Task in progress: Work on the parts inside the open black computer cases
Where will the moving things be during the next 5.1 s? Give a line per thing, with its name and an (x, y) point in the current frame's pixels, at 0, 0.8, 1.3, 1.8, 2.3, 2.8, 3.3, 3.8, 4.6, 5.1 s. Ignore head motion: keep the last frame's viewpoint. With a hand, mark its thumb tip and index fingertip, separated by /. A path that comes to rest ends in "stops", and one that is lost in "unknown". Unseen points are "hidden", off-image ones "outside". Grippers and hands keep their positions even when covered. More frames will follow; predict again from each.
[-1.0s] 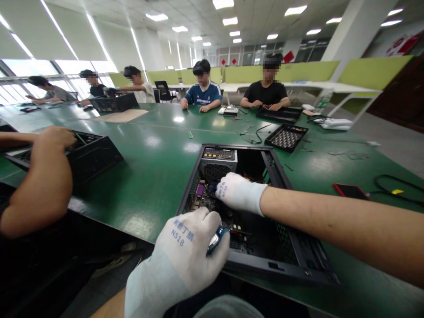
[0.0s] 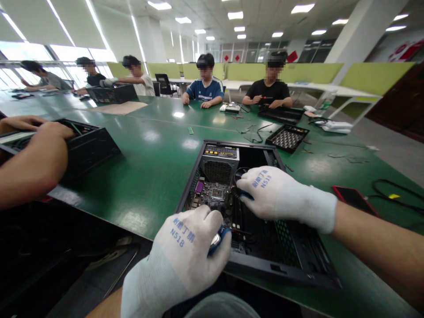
black CPU cooler fan: (243, 185) (248, 182) (248, 182) (249, 170) (249, 174) (250, 175) (248, 174) (248, 173) (255, 179) (257, 179)
small silver CPU chip: (216, 239) (215, 239) (216, 240) (216, 239) (215, 238) (216, 239) (217, 239) (216, 240) (222, 220) hidden
left hand: (223, 231)/(216, 238) (223, 231)/(216, 238) (222, 230)/(216, 237) (222, 230)/(217, 238) (223, 230)/(216, 237) (223, 230)/(217, 237) (222, 229)/(216, 237) (223, 230)/(216, 237) (232, 219)/(227, 214) (219, 201)/(224, 190)
right hand: (241, 195)/(245, 193) (252, 190)/(248, 188) (250, 185)/(249, 184) (247, 164)/(248, 162) (244, 179)/(248, 170) (247, 184)/(250, 174) (243, 179)/(246, 171) (246, 178)/(244, 169) (249, 184)/(251, 172) (251, 184)/(252, 173)

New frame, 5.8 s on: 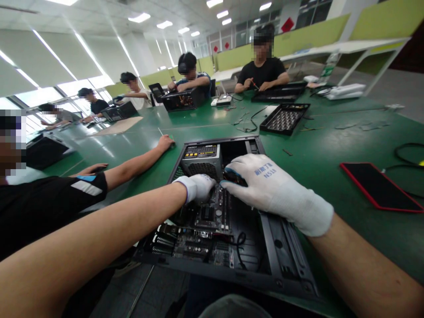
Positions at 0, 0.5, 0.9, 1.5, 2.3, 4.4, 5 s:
black computer case with gray power supply: (225, 210) (225, 210) (225, 210) (225, 210) (225, 210) (126, 186) (76, 177)
black computer case with colorful wires: (184, 99) (184, 99) (184, 99) (184, 99) (184, 99) (184, 99) (164, 134)
left hand: (208, 197)/(213, 191) (208, 196)/(213, 190) (210, 196)/(213, 191) (211, 197)/(213, 192) (210, 199)/(214, 192) (173, 221)/(177, 223) (165, 217)/(166, 221)
right hand: (223, 184)/(229, 171) (224, 184)/(229, 172) (223, 184)/(229, 172) (223, 184)/(229, 171) (223, 184)/(228, 171) (132, 169)/(145, 162) (174, 139)/(177, 125)

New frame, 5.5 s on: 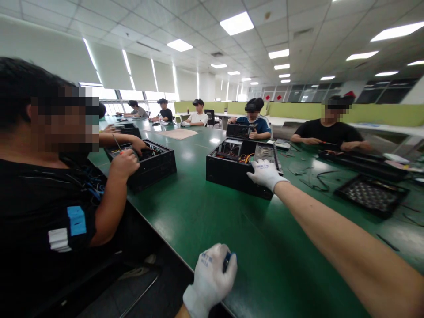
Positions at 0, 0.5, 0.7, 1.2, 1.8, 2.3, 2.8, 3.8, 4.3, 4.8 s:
black computer case with colorful wires: (242, 166) (272, 202) (300, 230) (348, 285) (352, 315) stops
CPU cooler fan with white hub: hidden hidden (263, 201) (263, 201) (263, 201) (277, 239) (282, 242) (310, 238) stops
left hand: (231, 254)/(229, 260) (235, 263)/(232, 269) (261, 310)/outside outside outside outside outside (310, 274)/(301, 271) (276, 256)/(278, 243) unknown
right hand: (248, 172)/(253, 165) (290, 229)/(293, 217) (335, 286)/(335, 263) outside (341, 285)/(345, 274) (279, 257)/(278, 232) (281, 259)/(280, 233) (315, 254)/(309, 232) (319, 259)/(312, 239) (316, 257)/(312, 239)

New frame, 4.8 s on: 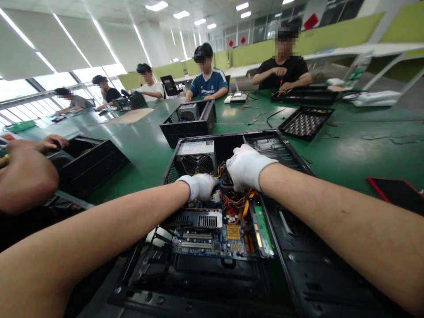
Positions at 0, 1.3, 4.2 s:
black computer case with colorful wires: (235, 219) (235, 219) (110, 183)
right hand: (236, 190)/(235, 178) (237, 190)/(236, 178) (163, 157)/(166, 151)

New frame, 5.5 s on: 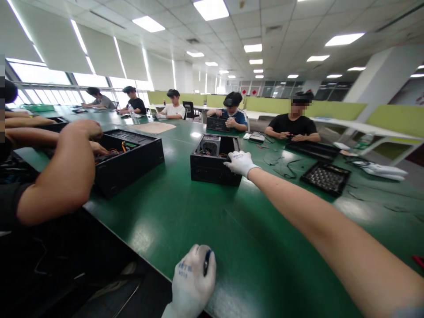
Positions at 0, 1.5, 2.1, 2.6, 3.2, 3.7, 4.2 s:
black computer case with red graphics card: (216, 160) (341, 284) (330, 280) stops
CPU cooler fan with blue hub: hidden (310, 256) (280, 230) (319, 235) (354, 245) (361, 240) (363, 241)
left hand: (210, 253)/(210, 253) outside outside outside (300, 252)/(295, 240) (268, 248)/(274, 231) (271, 245)/(271, 233)
right hand: (227, 164)/(230, 158) outside (277, 252)/(275, 214) (323, 253)/(312, 223) (340, 236)/(331, 223) (342, 241)/(331, 221) (342, 241)/(333, 223)

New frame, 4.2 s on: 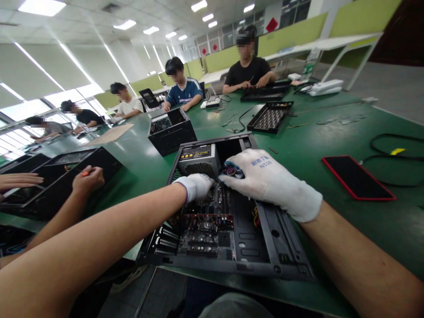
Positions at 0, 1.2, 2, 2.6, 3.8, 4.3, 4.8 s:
left hand: (208, 199)/(212, 189) (206, 195)/(210, 188) (207, 196)/(209, 189) (206, 195)/(209, 188) (208, 200)/(212, 188) (209, 202)/(213, 189) (218, 192)/(217, 185)

